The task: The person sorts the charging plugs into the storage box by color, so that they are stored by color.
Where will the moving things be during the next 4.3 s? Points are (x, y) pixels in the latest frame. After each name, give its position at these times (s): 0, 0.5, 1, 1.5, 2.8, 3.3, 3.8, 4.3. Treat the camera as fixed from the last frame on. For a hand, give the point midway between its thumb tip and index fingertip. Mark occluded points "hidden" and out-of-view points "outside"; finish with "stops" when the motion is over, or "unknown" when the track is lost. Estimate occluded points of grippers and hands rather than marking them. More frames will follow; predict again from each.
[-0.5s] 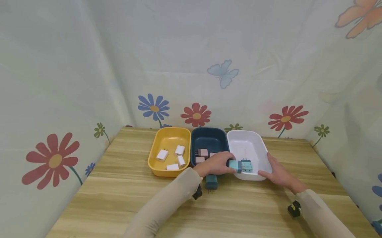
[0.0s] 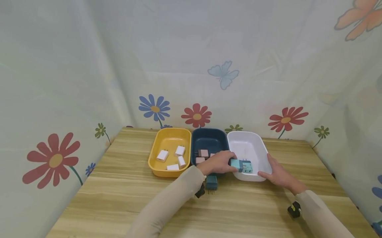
left hand: (233, 164) (233, 163) (234, 162) (235, 161) (235, 158) (236, 158) (236, 156) (230, 158)

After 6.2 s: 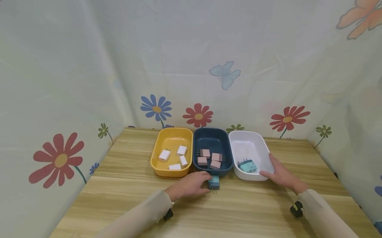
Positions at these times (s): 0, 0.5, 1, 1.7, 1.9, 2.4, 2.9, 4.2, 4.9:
teal charging plug: (214, 182) (215, 183) (219, 189) (221, 192) (221, 193) (221, 196) (223, 196) (228, 188) (232, 186)
left hand: (208, 183) (209, 185) (215, 188) (219, 190) (219, 192) (219, 194) (220, 194) (225, 186) (228, 185)

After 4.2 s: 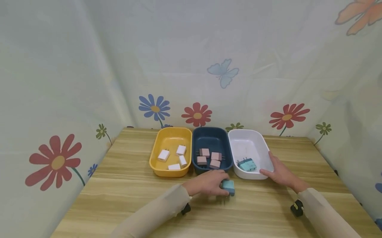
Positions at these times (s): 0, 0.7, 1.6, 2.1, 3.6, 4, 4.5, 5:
teal charging plug: (228, 187) (232, 186) (238, 179) (239, 169) (241, 157) stops
left hand: (225, 186) (228, 185) (234, 178) (235, 168) (237, 157) stops

